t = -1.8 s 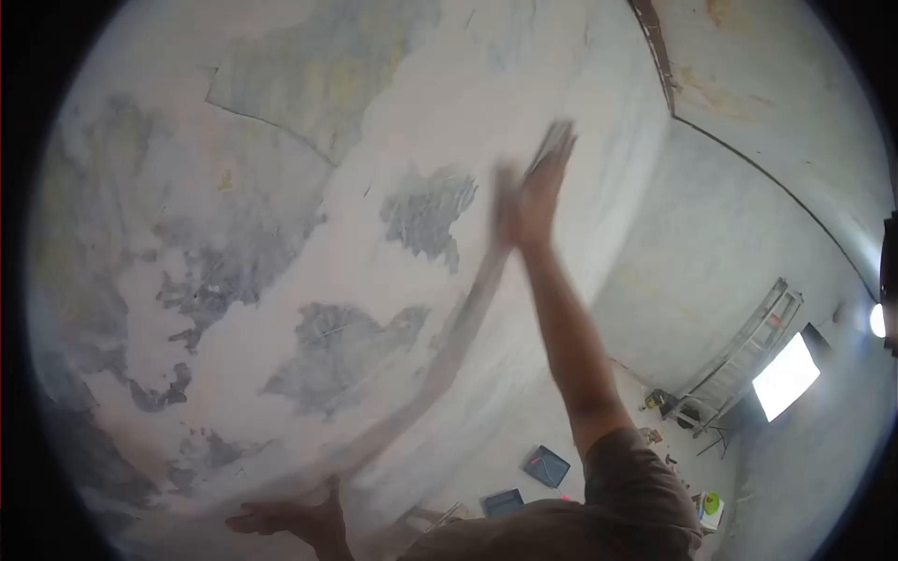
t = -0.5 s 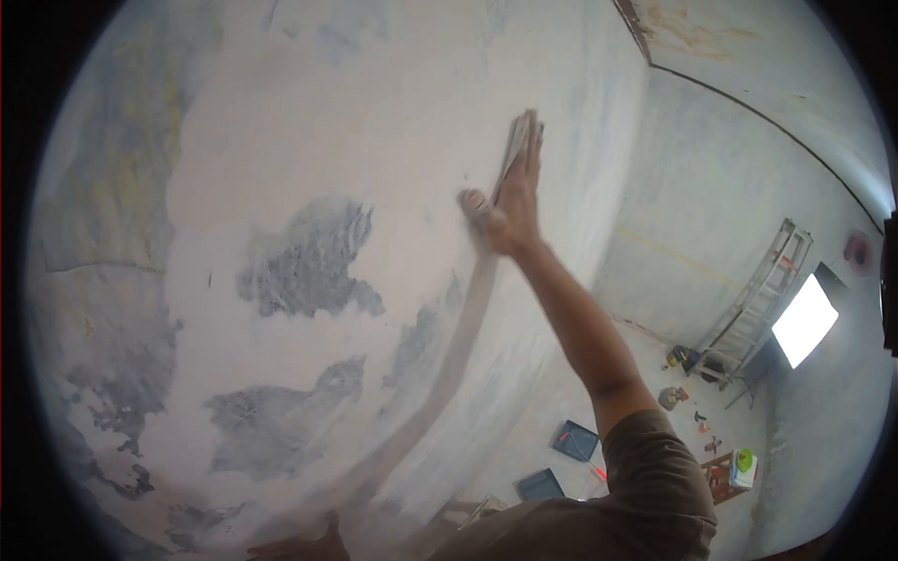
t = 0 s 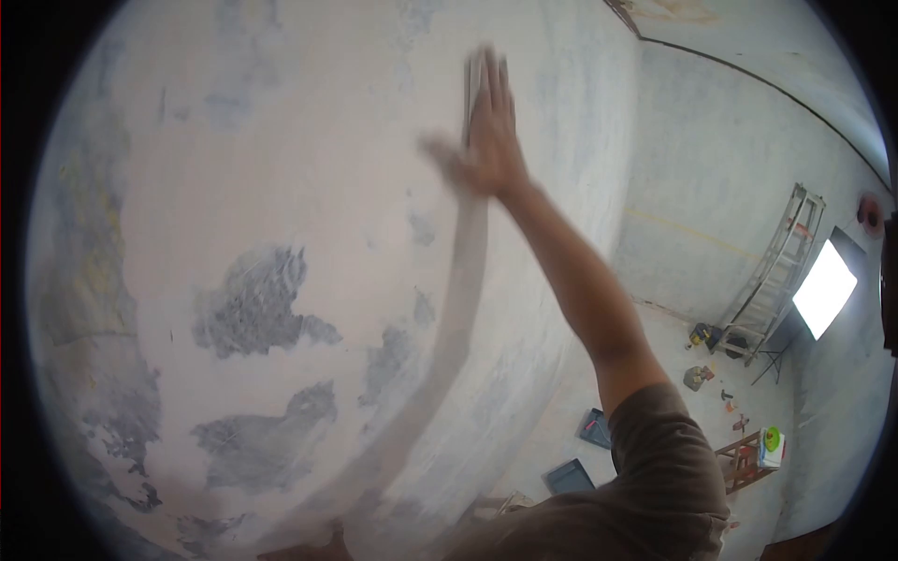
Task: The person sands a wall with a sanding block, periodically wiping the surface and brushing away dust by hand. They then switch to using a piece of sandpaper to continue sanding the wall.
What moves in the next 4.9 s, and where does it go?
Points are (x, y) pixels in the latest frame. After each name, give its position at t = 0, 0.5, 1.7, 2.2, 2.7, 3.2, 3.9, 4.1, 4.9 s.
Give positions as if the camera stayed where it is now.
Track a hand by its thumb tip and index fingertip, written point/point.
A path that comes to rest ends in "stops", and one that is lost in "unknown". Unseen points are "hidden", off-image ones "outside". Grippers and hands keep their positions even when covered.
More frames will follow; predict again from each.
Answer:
folded gray sandpaper: (480, 84) (477, 32) (517, 75) (514, 29) (495, 65) (477, 142) (486, 25) (444, 170) (468, 205)
right hand: (415, 147)/(483, 58) (399, 89)/(469, 7) (442, 136)/(505, 60) (432, 66)/(507, 16) (426, 96)/(503, 39) (403, 221)/(472, 113) (407, 84)/(488, 13) (395, 288)/(437, 148) (406, 271)/(460, 175)

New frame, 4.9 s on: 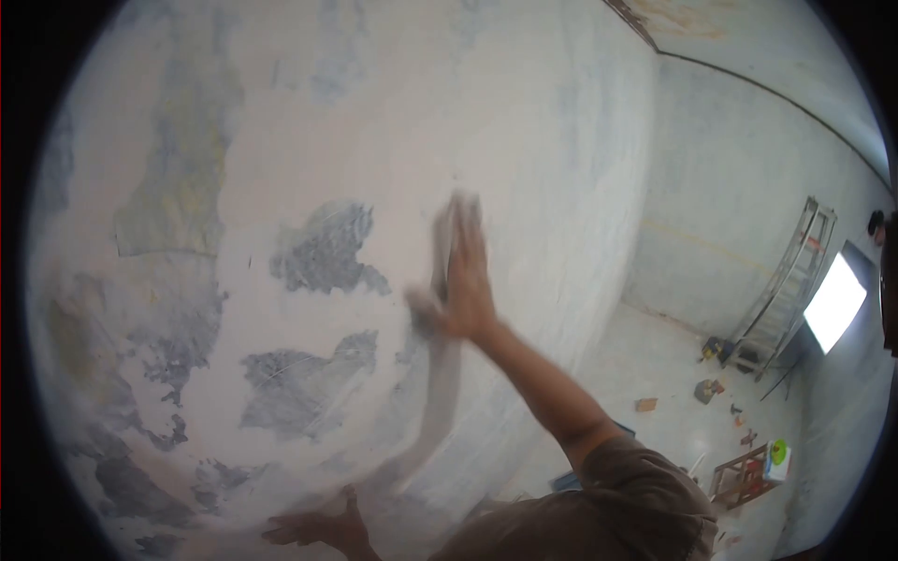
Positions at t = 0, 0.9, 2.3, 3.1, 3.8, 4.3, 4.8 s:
folded gray sandpaper: (459, 236) (507, 424) hidden (456, 68) (487, 142) (465, 61) (454, 123)
left hand: (346, 485)/(272, 521) (511, 431)/(504, 420) (435, 126)/(467, 36) (481, 166)/(487, 61) (507, 222)/(511, 138) (495, 142)/(493, 56) (495, 198)/(482, 109)
right hand: (406, 290)/(452, 211) (510, 433)/(505, 444) outside (583, 545)/(587, 536) (577, 515)/(582, 509) (580, 529)/(582, 522) (584, 507)/(585, 499)

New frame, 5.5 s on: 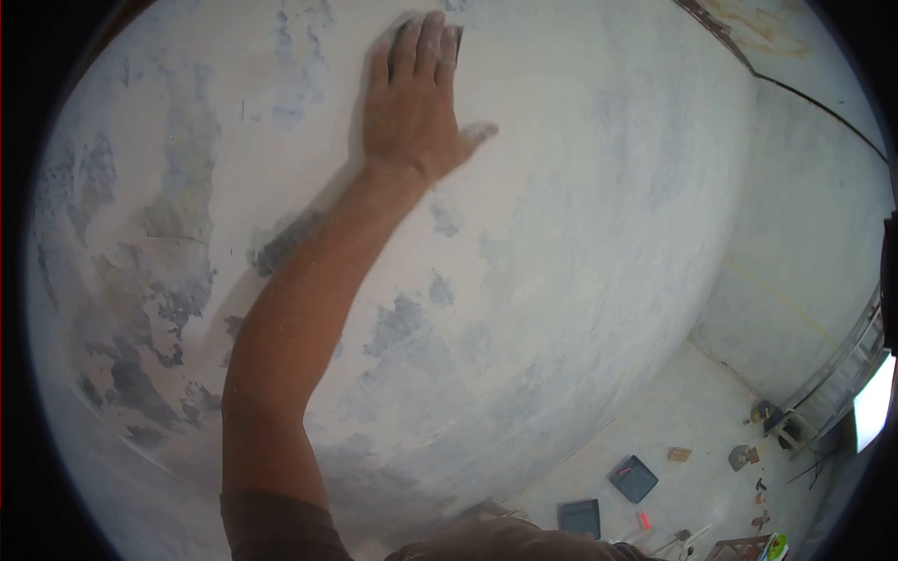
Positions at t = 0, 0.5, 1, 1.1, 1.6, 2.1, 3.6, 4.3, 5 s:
folded gray sandpaper: (427, 46) (422, 102) (419, 161) (416, 114) (433, 93) (448, 75) (491, 62) (512, 168) (518, 164)

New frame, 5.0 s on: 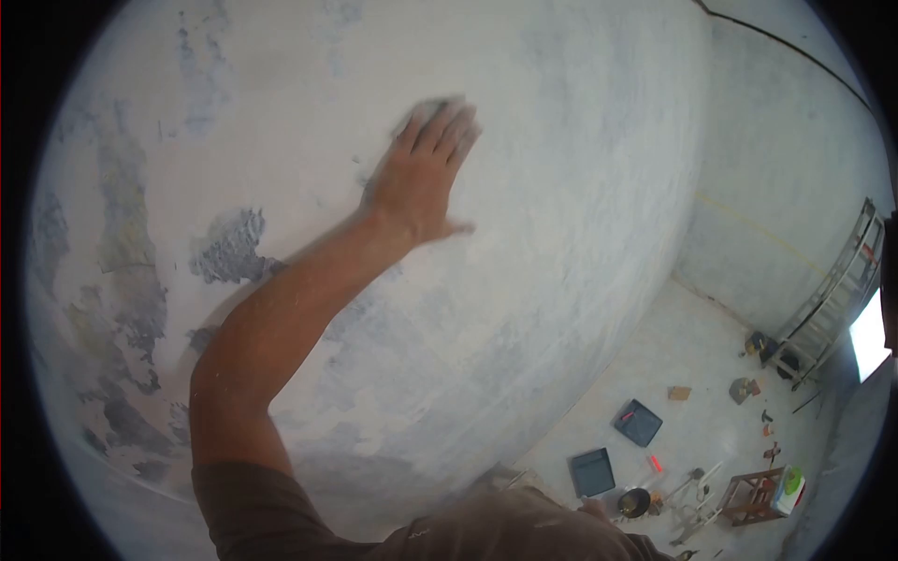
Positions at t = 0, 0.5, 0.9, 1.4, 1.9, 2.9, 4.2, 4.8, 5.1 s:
folded gray sandpaper: (443, 125) (440, 116) (438, 125) (429, 41) (431, 45) (409, 172) (384, 142) (327, 37) (297, 137)
left hand: (467, 202)/(472, 118) (455, 209)/(473, 125) (456, 219)/(471, 135) (459, 125)/(468, 44) (469, 133)/(471, 52) (443, 268)/(448, 178) (413, 212)/(417, 120) (390, 137)/(372, 39) (366, 216)/(346, 117)
right hand: (576, 512)/(583, 504) (576, 514)/(580, 507) (574, 517)/(581, 506) (585, 516)/(588, 512) (582, 509)/(586, 501) (576, 492)/(582, 489) unknown

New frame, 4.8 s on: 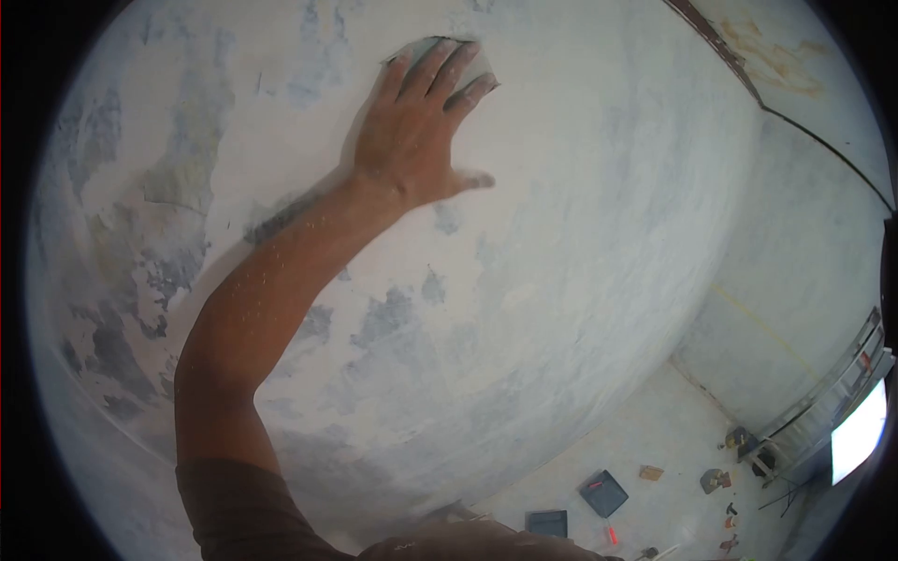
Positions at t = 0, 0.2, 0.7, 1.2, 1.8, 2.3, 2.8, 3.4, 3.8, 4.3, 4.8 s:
folded gray sandpaper: (445, 72) (391, 158) (397, 87) (404, 23) (434, 166) (453, 186) (456, 139) (447, 72) (457, 46) (507, 249) (522, 423)
left hand: (474, 185)/(487, 90) (432, 251)/(443, 156) (440, 206)/(451, 104) (472, 132)/(456, 29) (480, 266)/(474, 171) (483, 275)/(487, 182) (492, 229)/(495, 135) (492, 164)/(493, 76) (515, 140)/(492, 42) (494, 259)/(499, 248) (509, 422)/(513, 415)

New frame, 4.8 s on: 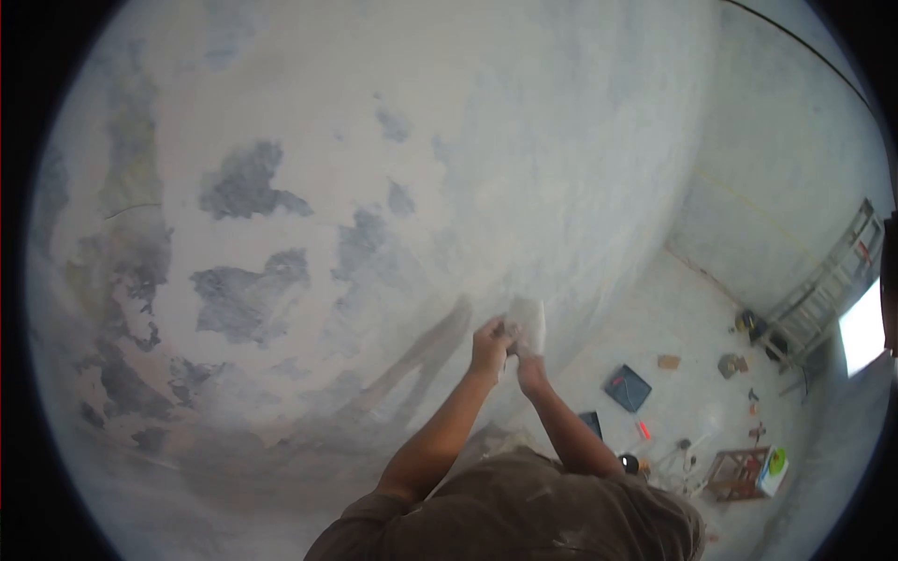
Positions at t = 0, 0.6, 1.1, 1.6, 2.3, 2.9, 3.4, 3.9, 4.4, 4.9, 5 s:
folded gray sandpaper: (526, 327) (500, 170) (399, 70) outside (377, 86) outside (448, 26) (397, 104) (374, 28) outside outside
left hand: (513, 328)/(515, 319) (455, 363)/(453, 360) (307, 462)/(306, 461) (279, 432)/(247, 446) (277, 419)/(238, 446) (296, 412)/(243, 437) (300, 409)/(242, 434) unknown
right hand: (523, 338)/(515, 332) (492, 177)/(496, 148) (342, 146)/(386, 44) (323, 60)/outside (321, 156)/(366, 53) outside (380, 64)/outside (340, 171)/(388, 71) (323, 110)/(375, 5) outside outside

